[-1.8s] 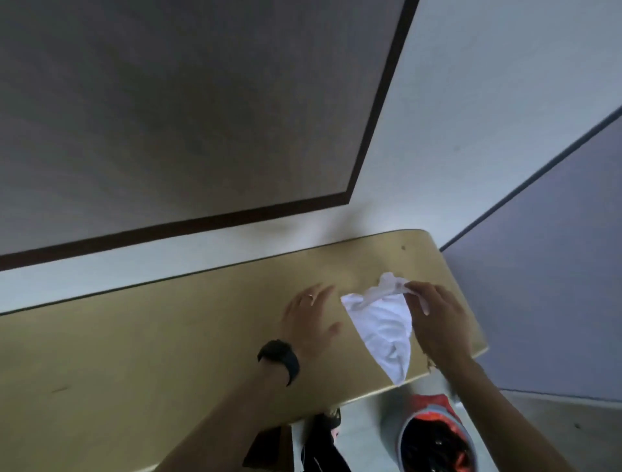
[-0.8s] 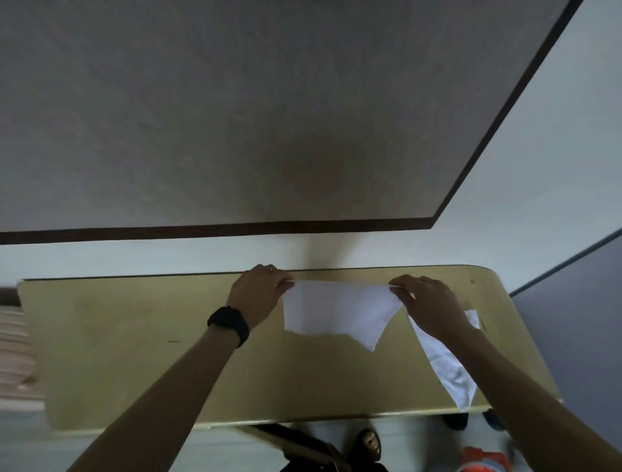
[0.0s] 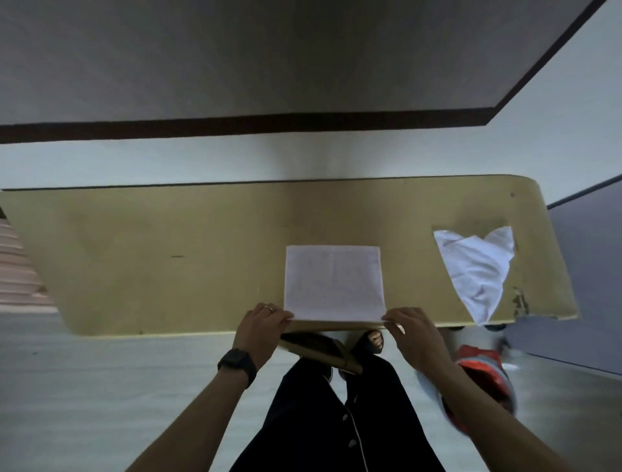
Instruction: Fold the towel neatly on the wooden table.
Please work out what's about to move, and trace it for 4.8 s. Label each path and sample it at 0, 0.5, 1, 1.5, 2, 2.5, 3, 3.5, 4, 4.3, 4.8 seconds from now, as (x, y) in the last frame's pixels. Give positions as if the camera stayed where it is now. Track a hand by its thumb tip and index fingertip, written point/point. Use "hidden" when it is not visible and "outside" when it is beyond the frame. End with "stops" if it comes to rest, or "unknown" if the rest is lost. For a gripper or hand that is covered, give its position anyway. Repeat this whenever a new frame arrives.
white towel: (334, 282) (335, 281) (333, 277) (335, 274) (336, 276) (335, 275) (332, 268) (333, 256) (330, 287) (330, 265) (329, 260)
left hand: (286, 319)/(290, 320) (290, 264)/(289, 263) (285, 252)/(286, 249) (291, 246)/(293, 245) (317, 252)/(317, 251) (317, 247)/(318, 243) (305, 273)/(308, 261) (315, 312)/(317, 280) (305, 324)/(313, 323) (316, 272)/(315, 273) (310, 237)/(311, 251)
right hand: (388, 326)/(384, 321) (383, 272)/(383, 271) (382, 258)/(379, 256) (384, 255)/(382, 255) (357, 258)/(357, 256) (360, 252)/(358, 251) (349, 260)/(355, 250) (338, 294)/(345, 269) (354, 330)/(347, 322) (353, 271)/(353, 269) (352, 238)/(352, 246)

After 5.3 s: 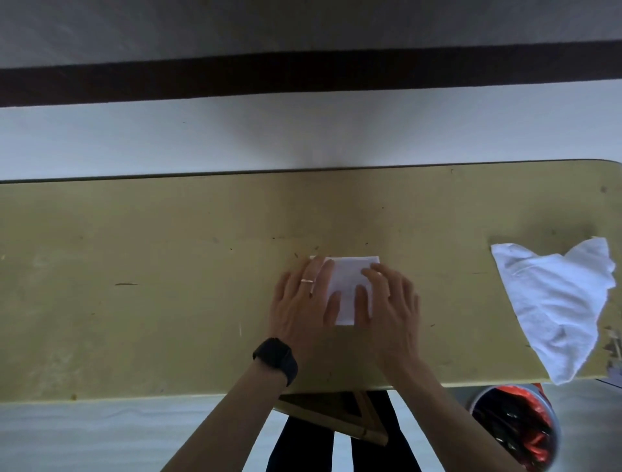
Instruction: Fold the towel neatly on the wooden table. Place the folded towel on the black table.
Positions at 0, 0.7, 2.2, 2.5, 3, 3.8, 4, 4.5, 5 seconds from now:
left hand: (336, 291)/(325, 262) (317, 278)/(291, 263) unknown
right hand: (363, 289)/(369, 272) (368, 288)/(395, 270) unknown

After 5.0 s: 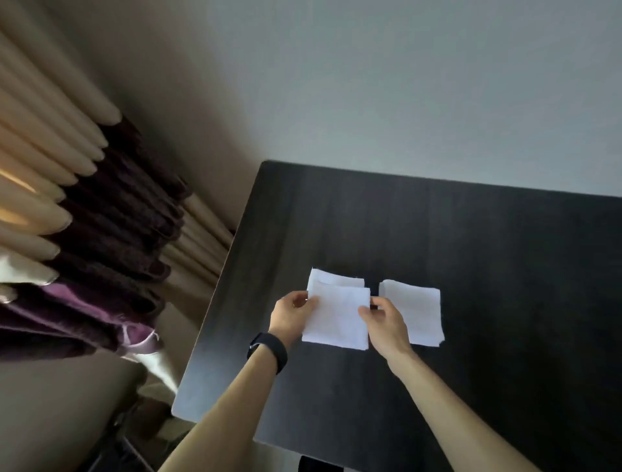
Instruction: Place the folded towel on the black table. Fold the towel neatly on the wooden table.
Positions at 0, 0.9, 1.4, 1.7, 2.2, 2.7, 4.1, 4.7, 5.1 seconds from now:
white towel: (337, 315) (325, 286) (331, 294) (330, 311) hidden hidden hidden hidden hidden
left hand: (318, 296)/(317, 297) (323, 297)/(320, 269) (324, 303)/(318, 281) (416, 331)/(425, 299) unknown
right hand: (364, 306)/(366, 299) (331, 301)/(345, 279) (337, 306)/(346, 277) (485, 381)/(484, 346) unknown

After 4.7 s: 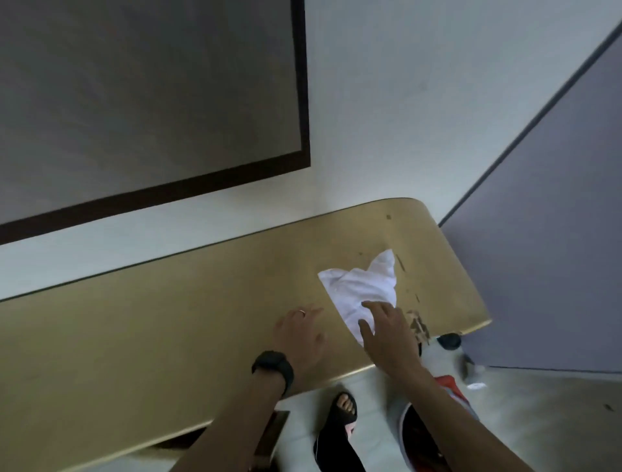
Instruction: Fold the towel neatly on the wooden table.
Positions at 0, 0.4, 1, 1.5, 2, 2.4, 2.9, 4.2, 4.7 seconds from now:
white towel: (362, 290) (370, 312) (285, 313) (193, 284) (217, 336) (230, 361) (231, 347) (225, 323) (228, 329)
left hand: (322, 331)/(320, 307) (350, 276)/(345, 269) (229, 299)/(248, 290) (103, 296)/(115, 277) (156, 417)/(164, 403) (166, 409)/(173, 402) (169, 336)/(171, 332) (204, 365)/(200, 347) (219, 417)/(214, 371)
right hand: (363, 322)/(364, 306) (355, 273)/(352, 269) (327, 289)/(333, 290) (257, 250)/(257, 246) (284, 367)/(283, 365) (287, 379)/(287, 377) (277, 307)/(277, 305) (225, 307)/(226, 287) (241, 411)/(236, 365)

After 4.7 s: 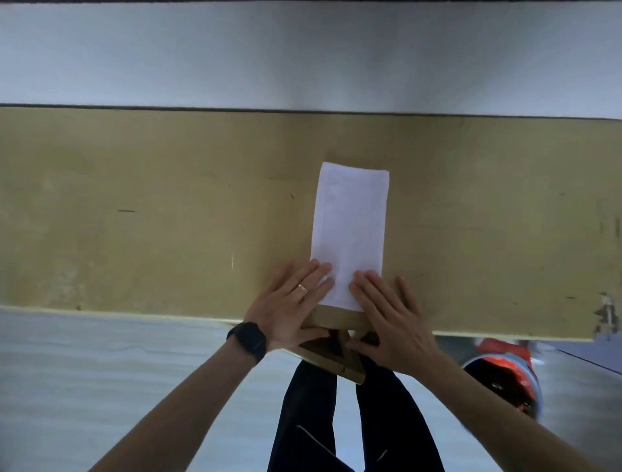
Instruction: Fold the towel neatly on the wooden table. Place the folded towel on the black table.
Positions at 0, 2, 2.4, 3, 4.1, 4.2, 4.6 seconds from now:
white towel: (349, 234) (344, 235) (310, 162) hidden hidden hidden hidden
left hand: (325, 326)/(327, 277) (321, 218)/(305, 228) (255, 173)/(223, 148) unknown

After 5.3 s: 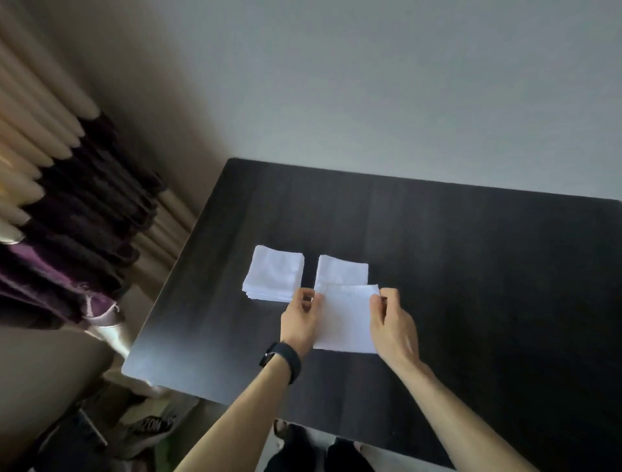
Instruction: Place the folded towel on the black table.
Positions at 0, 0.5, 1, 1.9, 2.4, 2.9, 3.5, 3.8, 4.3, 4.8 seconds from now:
white towel: (274, 270) (274, 270) (274, 270) (276, 272) (278, 264) (284, 271) (261, 215) (251, 180) (249, 163) (248, 161)
white towel: (346, 317) (338, 281) (338, 275) (336, 281) (332, 279) (335, 282) (304, 221) (291, 187) (287, 168) (283, 166)
stack of folded white towels: (271, 290) hidden hidden (275, 281) (277, 274) (283, 281) (260, 224) (250, 188) (248, 171) (247, 169)
stack of folded white towels: (342, 272) hidden hidden (337, 293) (332, 291) (336, 293) (306, 233) (293, 199) (290, 181) (286, 179)
left hand: (319, 292)/(319, 297) (320, 261)/(318, 267) (299, 272)/(296, 250) (258, 268)/(256, 255) (270, 270)/(253, 246) (267, 298)/(276, 269) (252, 239)/(254, 216) (244, 200)/(244, 177) (243, 183)/(243, 160) (240, 179)/(244, 154)
right hand: (377, 296)/(379, 300) (364, 269)/(367, 275) (322, 274)/(330, 257) (338, 282)/(365, 271) (332, 283)/(363, 270) (334, 315)/(343, 289) (307, 248)/(311, 227) (292, 209)/(298, 191) (288, 189)/(295, 170) (287, 190)/(293, 162)

